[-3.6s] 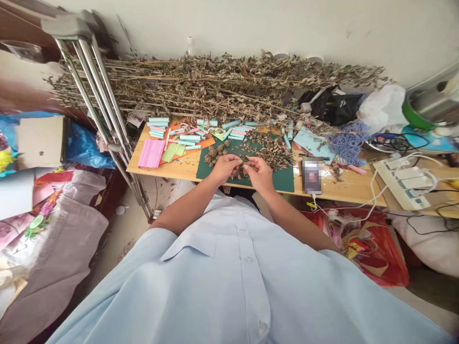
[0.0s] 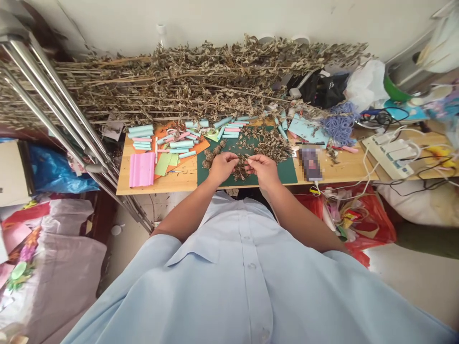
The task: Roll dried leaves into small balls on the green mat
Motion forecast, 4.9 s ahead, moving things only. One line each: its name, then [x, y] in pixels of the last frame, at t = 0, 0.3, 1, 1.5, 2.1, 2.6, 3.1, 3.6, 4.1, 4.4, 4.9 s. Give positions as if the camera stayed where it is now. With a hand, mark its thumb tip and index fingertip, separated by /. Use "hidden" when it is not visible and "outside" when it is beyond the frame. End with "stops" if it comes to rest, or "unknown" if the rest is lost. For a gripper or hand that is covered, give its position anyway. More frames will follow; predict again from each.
left hand: [239, 162]/[238, 159] [242, 160]/[242, 164] [244, 163]/[243, 168] [242, 163]/[242, 168] [239, 161]/[239, 165] [241, 163]/[240, 166] [250, 164]/[245, 168] [245, 167]/[241, 170] [242, 156]/[239, 163] [243, 160]/[241, 163] [240, 161]/[240, 162]
right hand: [247, 159]/[248, 160] [244, 159]/[246, 160] [246, 163]/[245, 154] [245, 163]/[244, 154] [245, 159]/[246, 155] [243, 162]/[242, 153] [244, 157]/[244, 150] [247, 153]/[248, 147] [246, 158]/[247, 150] [244, 162]/[244, 152] [243, 160]/[243, 154]

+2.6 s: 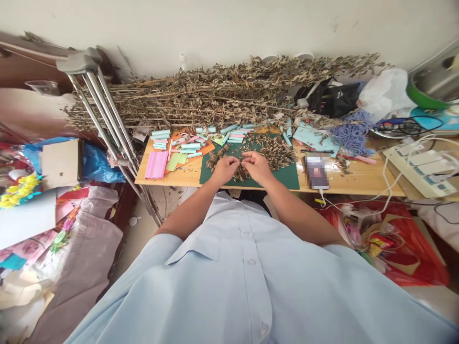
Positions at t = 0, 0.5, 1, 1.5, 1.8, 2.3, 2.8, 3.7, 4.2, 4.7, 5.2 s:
left hand: [239, 164]/[239, 167] [246, 164]/[243, 168] [241, 167]/[238, 170] [240, 158]/[238, 164] [241, 161]/[239, 164] [239, 162]/[239, 164] [239, 163]/[241, 165] [239, 162]/[240, 164] [241, 163]/[241, 165] [228, 147]/[238, 159] [234, 148]/[239, 154]
right hand: [242, 163]/[242, 156] [242, 159]/[244, 153] [246, 155]/[248, 150] [244, 159]/[246, 153] [243, 163]/[244, 154] [241, 162]/[243, 156] [243, 163]/[245, 157] [242, 160]/[244, 158] [241, 162]/[244, 156] [245, 188]/[242, 185] [248, 193]/[246, 193]

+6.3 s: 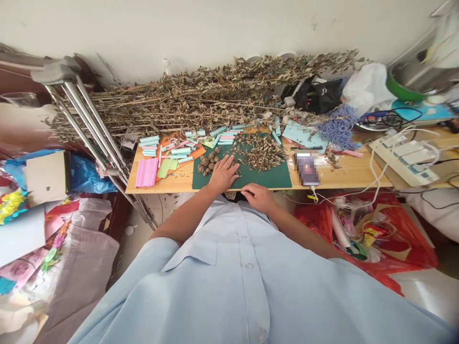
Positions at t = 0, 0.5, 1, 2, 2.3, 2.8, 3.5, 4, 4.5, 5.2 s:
small clump of dried leaves: [235, 171] [236, 167] [233, 166] stops
left hand: [237, 176]/[239, 165] [236, 176]/[236, 161] [231, 175]/[230, 162] [230, 176]/[231, 165] [230, 175]/[232, 166] [230, 176]/[232, 168] [226, 173]/[226, 160] [232, 173]/[234, 170] [229, 174]/[232, 174] [227, 170]/[228, 169]
right hand: [244, 192]/[241, 194] [240, 168]/[237, 159] [242, 152]/[237, 146] [237, 154]/[234, 151] [238, 146]/[233, 143] [242, 144]/[237, 144] [237, 154]/[232, 150] [234, 169]/[232, 163] [235, 169]/[235, 164] [237, 189]/[233, 186]

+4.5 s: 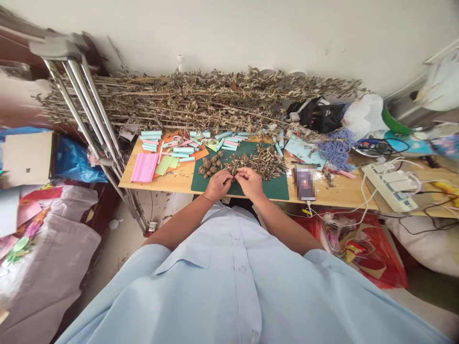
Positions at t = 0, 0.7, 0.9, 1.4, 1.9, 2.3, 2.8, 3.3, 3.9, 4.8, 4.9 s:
right hand: [237, 176]/[237, 171] [236, 195]/[233, 192] [236, 202]/[232, 200] [240, 160]/[236, 155] [239, 156]/[235, 152] [233, 157]/[231, 151] [241, 151]/[243, 146] [244, 183]/[246, 178] [244, 201]/[240, 195] [245, 156]/[239, 156] [245, 157]/[239, 157]

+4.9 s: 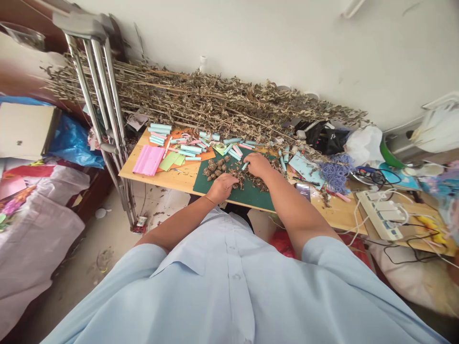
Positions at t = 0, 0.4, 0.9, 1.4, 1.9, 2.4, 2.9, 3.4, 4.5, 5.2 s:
left hand: [233, 182]/[240, 182] [233, 182]/[240, 182] [233, 183]/[240, 182] [234, 183]/[241, 182] [241, 188]/[237, 174] [237, 183]/[237, 180] [236, 182]/[237, 180] [239, 183]/[237, 183] [233, 182]/[234, 180] [232, 184]/[233, 180]
right hand: [250, 165]/[244, 164] [255, 160]/[251, 159] [251, 162]/[245, 156] [261, 165]/[255, 162] [249, 179]/[244, 174] [253, 165]/[249, 160] [245, 161]/[243, 159] [241, 179]/[239, 174] [312, 209]/[311, 199] [315, 209]/[312, 200]

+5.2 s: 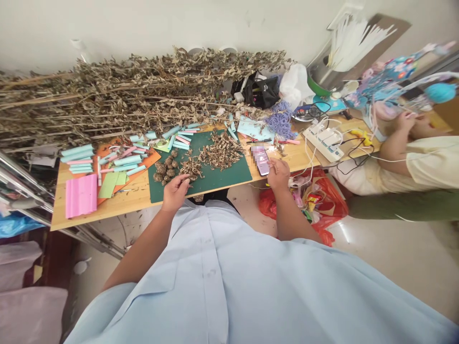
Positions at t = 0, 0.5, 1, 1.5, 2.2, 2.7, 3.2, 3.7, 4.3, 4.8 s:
left hand: [188, 181]/[190, 176] [187, 181]/[189, 176] [188, 180]/[189, 177] [188, 180]/[189, 177] [193, 179]/[190, 175] [193, 173]/[190, 172] [193, 174]/[189, 171] [188, 170]/[185, 168] [192, 171]/[191, 164] [186, 170]/[187, 164]
right hand: [273, 166]/[268, 159] [276, 165]/[273, 156] [271, 161]/[269, 151] [272, 159]/[269, 150] [200, 180]/[196, 172] [196, 169]/[197, 167] [192, 172]/[193, 166] [194, 167]/[195, 162] [192, 173]/[193, 164] [196, 172]/[195, 163]

